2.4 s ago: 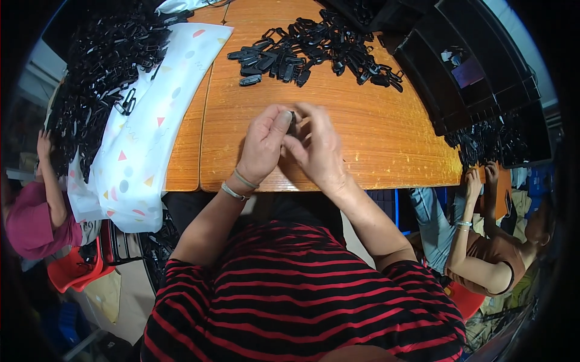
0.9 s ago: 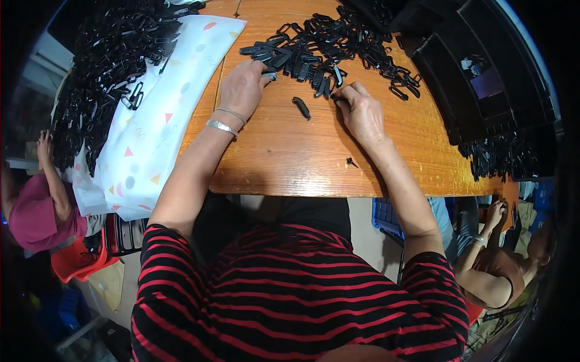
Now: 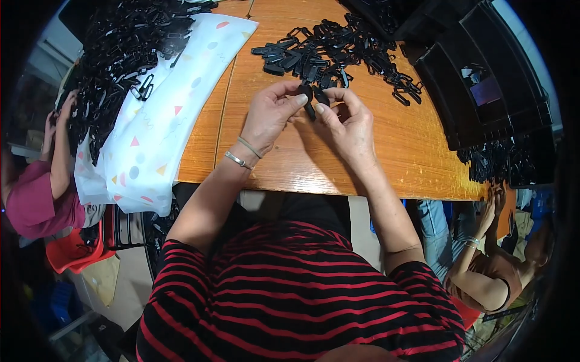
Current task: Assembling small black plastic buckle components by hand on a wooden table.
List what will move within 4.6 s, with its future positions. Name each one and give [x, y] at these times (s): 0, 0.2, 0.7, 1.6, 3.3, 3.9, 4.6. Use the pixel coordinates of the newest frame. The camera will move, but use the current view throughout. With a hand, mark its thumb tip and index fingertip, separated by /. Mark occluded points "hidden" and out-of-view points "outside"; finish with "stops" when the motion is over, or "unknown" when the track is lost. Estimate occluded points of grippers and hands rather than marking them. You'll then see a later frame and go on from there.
black buckle insert: [305, 92] [305, 92] [294, 115] hidden hidden hidden hidden
black buckle loop: [321, 96] [316, 95] [302, 117] hidden hidden hidden hidden
black buckle insert: hidden hidden hidden [271, 68] [291, 102] [294, 119] hidden
black buckle loop: hidden hidden [355, 106] [355, 106] [355, 106] [355, 106] [342, 116]
left hand: [304, 97]/[305, 88] [303, 101]/[304, 89] [299, 116]/[303, 113] [272, 68]/[269, 66] [292, 109]/[296, 102] [306, 96]/[299, 112] [303, 93]/[301, 85]
right hand: [319, 105]/[325, 95] [314, 105]/[320, 96] [299, 132]/[311, 116] [318, 110]/[307, 100] [298, 117]/[303, 106] [314, 125]/[319, 113] [342, 122]/[346, 112]

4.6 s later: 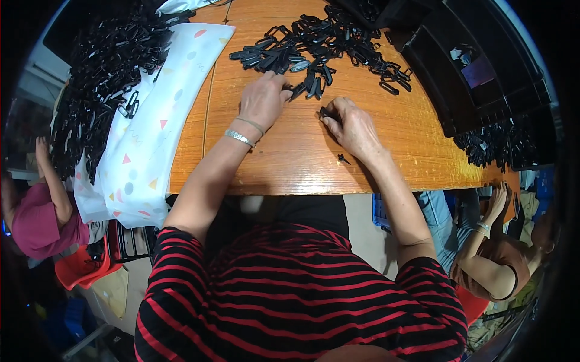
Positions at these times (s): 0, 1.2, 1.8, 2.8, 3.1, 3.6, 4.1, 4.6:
black buckle loop: [327, 113] [291, 96] [285, 107] [268, 132] [243, 160] hidden hidden hidden
black buckle insert: [286, 88] [284, 109] [273, 99] [266, 127] [243, 153] hidden hidden hidden
left hand: [287, 93]/[283, 86] [275, 108]/[284, 99] [274, 106]/[277, 96] [265, 129]/[274, 117] [238, 144]/[250, 148] [180, 231]/[175, 225] [296, 89]/[290, 82] [299, 107]/[295, 98]
right hand: [328, 119]/[332, 108] [293, 102]/[295, 101] [289, 119]/[292, 106] [270, 138]/[280, 108] [237, 165]/[237, 137] [321, 96]/[327, 89] [338, 93]/[339, 86] [343, 89]/[345, 84]

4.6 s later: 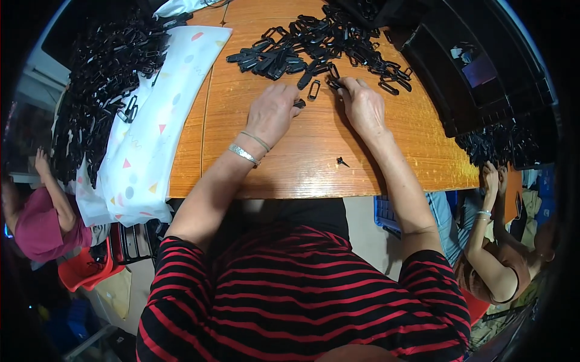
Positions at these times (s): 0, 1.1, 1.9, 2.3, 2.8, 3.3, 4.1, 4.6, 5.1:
black buckle loop: [334, 84] [304, 107] hidden hidden hidden hidden hidden hidden hidden
black buckle loop: [314, 90] [314, 90] [314, 90] [316, 87] [319, 106] [313, 96] [298, 117] hidden hidden
black buckle insert: [304, 80] [304, 80] [304, 80] [307, 76] [300, 91] [303, 94] [291, 111] [281, 85] hidden
black buckle loop: hidden [328, 89] [328, 89] [328, 89] [328, 89] [328, 89] [328, 89] [328, 89] [318, 107]
left hand: [297, 109]/[293, 100] [293, 113]/[294, 102] [297, 92]/[297, 104] [306, 77]/[300, 74] [298, 97]/[295, 88] [303, 101]/[302, 93] [296, 107]/[301, 106] [295, 84]/[286, 86] [283, 84]/[278, 81]
right hand: [341, 90]/[343, 84] [305, 116]/[308, 106] [294, 123]/[305, 106] [313, 95]/[322, 92] [329, 104]/[335, 103] [316, 105]/[321, 98] [302, 122]/[311, 108] [317, 102]/[325, 93] [322, 111]/[326, 107]

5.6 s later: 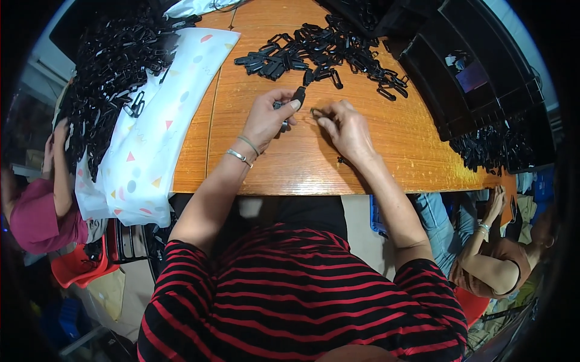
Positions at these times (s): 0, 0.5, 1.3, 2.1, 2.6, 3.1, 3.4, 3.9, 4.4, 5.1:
black buckle loop: [319, 113] [303, 102] [236, 166] hidden hidden hidden hidden hidden hidden hidden
black buckle insert: [298, 96] [297, 100] [237, 162] hidden hidden hidden hidden hidden hidden hidden
black buckle loop: [336, 79] [336, 79] [336, 79] [337, 79] [334, 81] [299, 111] [301, 105] [282, 93] [286, 99] hidden
black buckle insert: hidden hidden hidden hidden hidden [255, 66] [256, 79] [272, 89] [278, 95] hidden
left hand: [300, 103]/[300, 99] [297, 106]/[299, 99] [236, 144]/[249, 152] [182, 254]/[176, 247] [237, 83]/[237, 73] [255, 72]/[255, 63] [257, 83]/[259, 74] [273, 96]/[273, 84] [278, 102]/[278, 92] [269, 82]/[271, 87]
right hand: [322, 120]/[326, 111] [308, 108]/[312, 100] [245, 170]/[246, 145] [342, 91]/[346, 83] [334, 86]/[342, 81] [308, 116]/[305, 108] [306, 112]/[305, 100] [282, 101]/[286, 91] [286, 107]/[291, 97] [312, 96]/[315, 85]

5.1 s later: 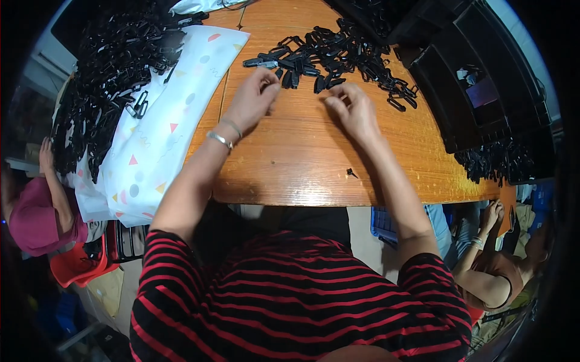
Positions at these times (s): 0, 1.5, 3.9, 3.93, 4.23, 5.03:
black plastic buckle piece: hidden [296, 107] [300, 117] [302, 118] [303, 124] [284, 110]
black buckle loop: hidden hidden [318, 87] [315, 95] [312, 107] [302, 119]
left hand: [281, 87]/[282, 93] [294, 112]/[294, 102] [298, 116]/[299, 109] [298, 117]/[300, 111] [297, 122]/[303, 116] [283, 115]/[284, 105]
right hand: [322, 104]/[326, 93] [302, 115]/[305, 107] [319, 93]/[320, 85] [317, 96]/[317, 87] [316, 111]/[311, 93] [305, 124]/[300, 117]

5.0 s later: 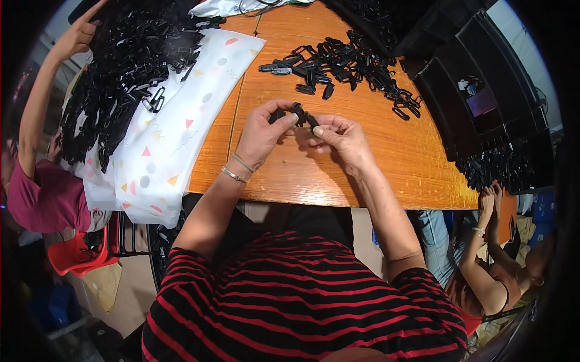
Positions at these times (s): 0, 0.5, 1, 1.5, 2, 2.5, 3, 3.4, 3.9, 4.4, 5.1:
black plastic buckle piece: [296, 113] [297, 114] [290, 136] hidden hidden hidden hidden hidden hidden hidden hidden
black buckle loop: [313, 122] [308, 117] [293, 139] hidden hidden hidden hidden hidden hidden hidden hidden
black buckle insert: [305, 90] [305, 90] [305, 90] [305, 90] [306, 91] [285, 129] [285, 129] [285, 129] [285, 129] hidden hidden
black buckle insert: hidden hidden hidden hidden hidden [276, 118] [276, 118] [277, 118] [264, 117] [289, 122] [283, 129]
black buckle loop: hidden hidden hidden hidden hidden hidden [291, 92] [297, 95] [328, 134] [302, 120] [294, 134]
left hand: [295, 117]/[296, 108] [297, 116]/[298, 107] [287, 125]/[297, 127] [212, 190]/[220, 207] [182, 223]/[180, 230] [191, 230]/[182, 224] [198, 237]/[193, 237] [272, 122]/[271, 115] [268, 124]/[265, 113] [291, 129]/[290, 115] [288, 137]/[288, 113]
right hand: [316, 127]/[310, 120] [306, 127]/[309, 117] [286, 148]/[296, 127] [276, 155]/[277, 135] [308, 72]/[312, 60] [291, 92]/[290, 82] [302, 100]/[300, 96] [302, 95]/[298, 88] [336, 122]/[332, 113] [306, 126]/[306, 112] [290, 141]/[291, 124]

